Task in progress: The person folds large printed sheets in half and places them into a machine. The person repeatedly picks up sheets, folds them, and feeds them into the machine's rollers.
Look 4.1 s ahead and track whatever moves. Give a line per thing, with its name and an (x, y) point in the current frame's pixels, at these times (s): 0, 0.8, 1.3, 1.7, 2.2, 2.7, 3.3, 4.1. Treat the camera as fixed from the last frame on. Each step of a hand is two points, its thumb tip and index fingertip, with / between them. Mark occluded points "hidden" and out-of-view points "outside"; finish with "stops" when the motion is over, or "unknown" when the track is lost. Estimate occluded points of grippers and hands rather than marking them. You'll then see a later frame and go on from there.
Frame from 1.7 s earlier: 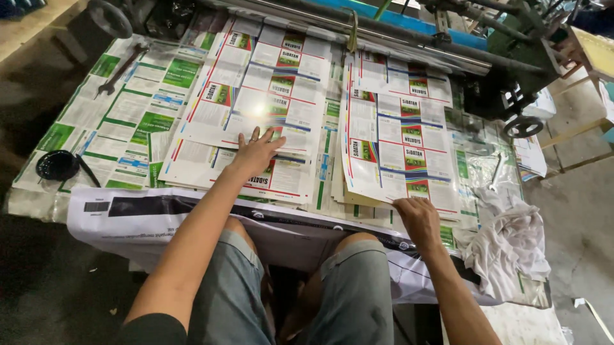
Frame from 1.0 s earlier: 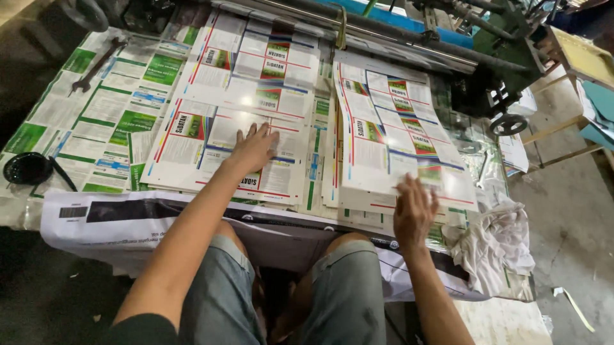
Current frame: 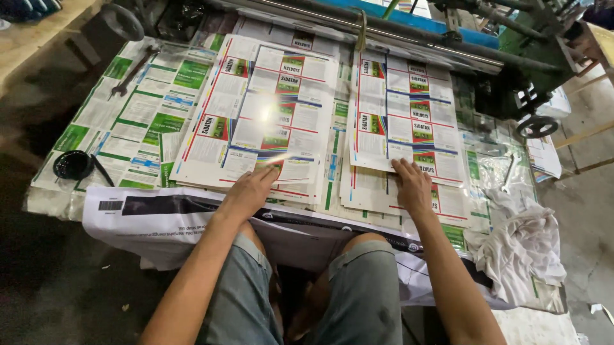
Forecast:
printed label sheet: (263, 107) (266, 102) (268, 83) (277, 72) (285, 45) (285, 45) (285, 45) hidden
printed label sheet: hidden (241, 166) (241, 166) (241, 166) (241, 166) (260, 129) (247, 114) (257, 117)
printed label sheet: (405, 111) (401, 79) (401, 79) hidden hidden hidden hidden hidden
printed label sheet: (393, 194) (393, 194) (398, 141) (400, 124) (415, 125) (416, 137) (404, 116) (410, 92)
left hand: (266, 183)/(275, 173) (274, 171)/(284, 156) (280, 145)/(288, 134) (282, 134)/(292, 119) (283, 199)/(281, 161) (272, 187)/(272, 184) (271, 183)/(275, 175) (265, 184)/(275, 167)
right hand: (397, 178)/(393, 160) (367, 217)/(381, 182) (398, 211)/(390, 199) (392, 200)/(395, 197) (389, 193)/(397, 194) (395, 201)/(388, 188) (388, 170)/(380, 160) (386, 213)/(391, 189)

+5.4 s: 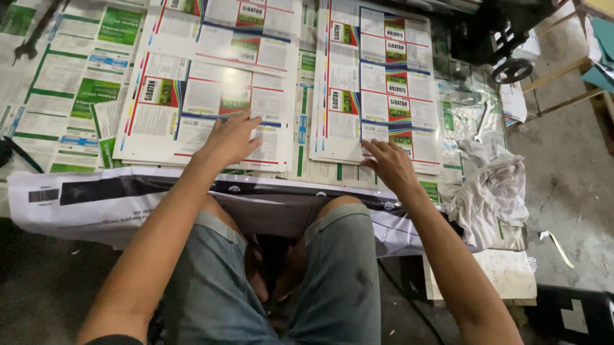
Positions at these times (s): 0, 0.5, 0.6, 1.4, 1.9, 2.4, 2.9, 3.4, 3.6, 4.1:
printed label sheet: (211, 107) (211, 107) (211, 107) (201, 76) (206, 81) (216, 63) (223, 35) outside stops
printed label sheet: hidden hidden hidden hidden hidden (198, 152) (198, 152) (198, 152) (198, 152) (206, 81)
printed label sheet: (378, 84) (381, 85) (385, 81) (377, 66) (379, 56) (379, 31) hidden hidden hidden hidden
printed label sheet: hidden (352, 180) (352, 180) (352, 180) (352, 180) (393, 140) (388, 82) (386, 81) (384, 90) (374, 69)
left hand: (260, 140)/(260, 117) (234, 180)/(238, 155) (235, 175)/(237, 159) (231, 162)/(232, 156) (232, 168)/(247, 150) (239, 142)/(248, 130) (246, 110)/(253, 97) (250, 170)/(246, 128) (242, 180)/(240, 139) (240, 165)/(243, 157)
right hand: (363, 163)/(363, 142) (406, 127)/(410, 124) (387, 146)/(382, 142) (365, 136)/(361, 121) (355, 161)/(359, 139) (373, 168)/(366, 161) (382, 164)/(378, 157) (376, 166)/(369, 151) (372, 169)/(367, 152) (369, 146)/(364, 133)

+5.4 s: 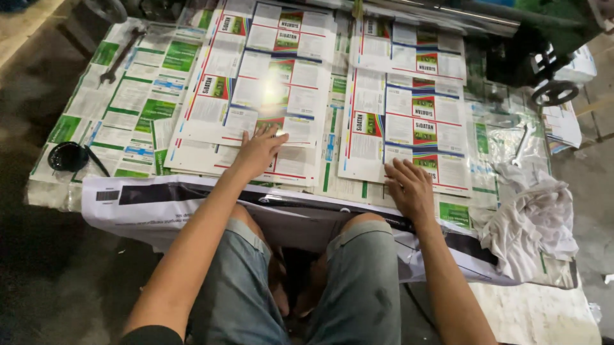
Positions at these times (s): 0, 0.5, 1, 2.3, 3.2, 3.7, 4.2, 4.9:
printed label sheet: (264, 73) (263, 63) (261, 53) (277, 3) hidden hidden hidden hidden
printed label sheet: (235, 161) (235, 161) (235, 161) (240, 98) (209, 80) (239, 87) (256, 63) (253, 25)
printed label sheet: (407, 132) (407, 132) (385, 89) (395, 106) (396, 75) (397, 52) (397, 52) hidden
printed label sheet: hidden hidden hidden hidden (387, 151) (387, 151) (395, 120) (396, 101)
left hand: (279, 148)/(287, 138) (283, 132)/(290, 124) (283, 119)/(293, 104) (270, 168)/(272, 159) (259, 148)/(263, 128) (269, 162)/(279, 150) (275, 135)/(283, 124) (281, 176)/(284, 140)
right hand: (389, 182)/(389, 166) (395, 180)/(390, 169) (398, 172)/(399, 170) (398, 181)/(391, 166) (398, 145)/(391, 125) (388, 193)/(390, 171) (402, 184)/(399, 175) (403, 180)/(398, 169)

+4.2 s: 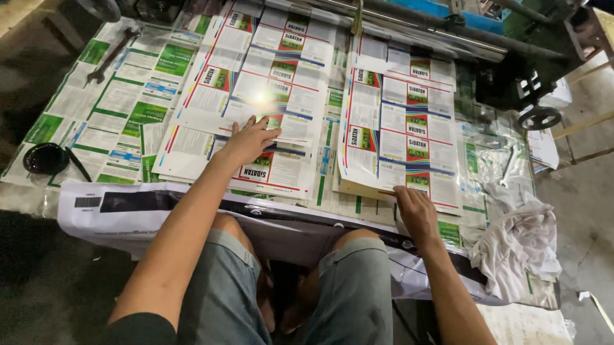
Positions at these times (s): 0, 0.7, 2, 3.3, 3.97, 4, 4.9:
printed label sheet: (261, 71) (266, 33) (266, 33) hidden hidden hidden hidden
printed label sheet: (230, 161) (230, 161) (256, 104) (258, 105) (256, 88) (255, 86) (275, 52)
printed label sheet: (401, 136) (405, 119) (403, 98) hidden hidden hidden hidden
left hand: (271, 142)/(280, 132) (277, 185)/(281, 148) (261, 190)/(264, 166) (267, 175)/(269, 164) (263, 160)/(269, 155) (264, 158)/(270, 153) (283, 123)/(288, 113)
right hand: (399, 198)/(396, 189) (401, 194)/(396, 183) (396, 161)/(393, 146) (386, 184)/(397, 174) (387, 184)/(398, 175) (386, 184)/(397, 175) (378, 195)/(380, 175)

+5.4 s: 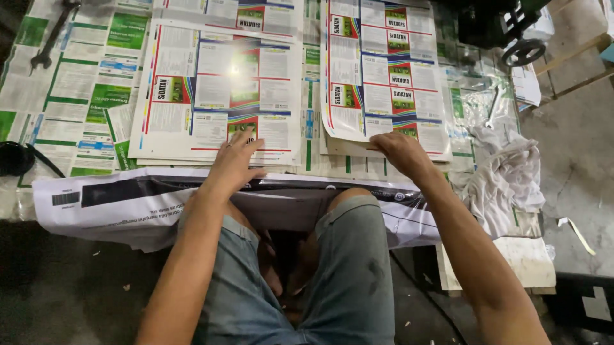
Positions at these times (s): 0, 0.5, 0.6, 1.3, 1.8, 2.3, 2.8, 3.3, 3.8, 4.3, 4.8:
printed label sheet: (221, 94) (221, 94) (221, 94) (221, 94) (221, 94) (205, 56) (216, 59) (231, 51) (238, 23) outside outside
printed label sheet: (384, 73) (387, 68) (387, 68) (395, 71) (379, 68) (381, 44) (389, 17) (389, 17) hidden hidden hidden
printed label sheet: hidden hidden hidden (369, 130) (369, 130) (369, 130) (369, 130) (409, 102) (404, 57) (399, 66) (392, 80)
left hand: (265, 171)/(262, 140) (256, 167)/(258, 140) (256, 167)/(258, 140) (253, 166)/(253, 139) (251, 167)/(252, 138) (248, 148)/(248, 149) (238, 142)/(245, 141) (251, 131)/(252, 127) (256, 100)/(256, 95) (262, 160)/(263, 119) (253, 167)/(253, 135)
right hand: (375, 146)/(371, 139) (379, 136)/(385, 138) (378, 137)/(390, 138) (398, 129)/(396, 115) (373, 147)/(367, 137) (368, 114)/(367, 103) (356, 164)/(362, 130) (376, 153)/(372, 142) (379, 152)/(381, 149) (407, 125)/(401, 120) (385, 154)/(379, 148)

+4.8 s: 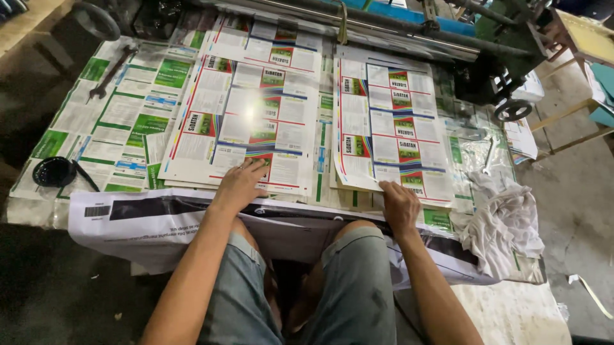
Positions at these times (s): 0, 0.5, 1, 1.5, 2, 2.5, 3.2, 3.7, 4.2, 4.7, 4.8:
printed label sheet: (246, 123) (244, 110) (250, 99) (251, 103) (262, 96) (278, 76) (257, 46) (257, 46) (257, 46) hidden hidden
printed label sheet: (391, 123) (379, 102) (383, 85) (391, 70) (391, 70) hidden hidden hidden hidden hidden hidden
printed label sheet: hidden (374, 149) (374, 149) (374, 149) (374, 149) (374, 149) (384, 119) (374, 125) (363, 135) (360, 115) (360, 106)
left hand: (265, 195)/(268, 167) (264, 192)/(262, 167) (260, 179)/(260, 176) (258, 171)/(261, 166) (259, 165)/(266, 157) (273, 139)/(279, 136) (278, 188)/(275, 165) (274, 200)/(273, 166) (271, 194)/(272, 171) (270, 193)/(271, 171) (269, 187)/(272, 169)
right hand: (387, 191)/(381, 185) (374, 167)/(370, 151) (371, 157)/(372, 137) (370, 193)/(373, 174) (372, 192)/(373, 177) (366, 197)/(375, 181) (384, 194)/(378, 187) (394, 165)/(397, 163) (379, 194)/(377, 189) (374, 174)/(370, 164) (374, 165)/(370, 155)

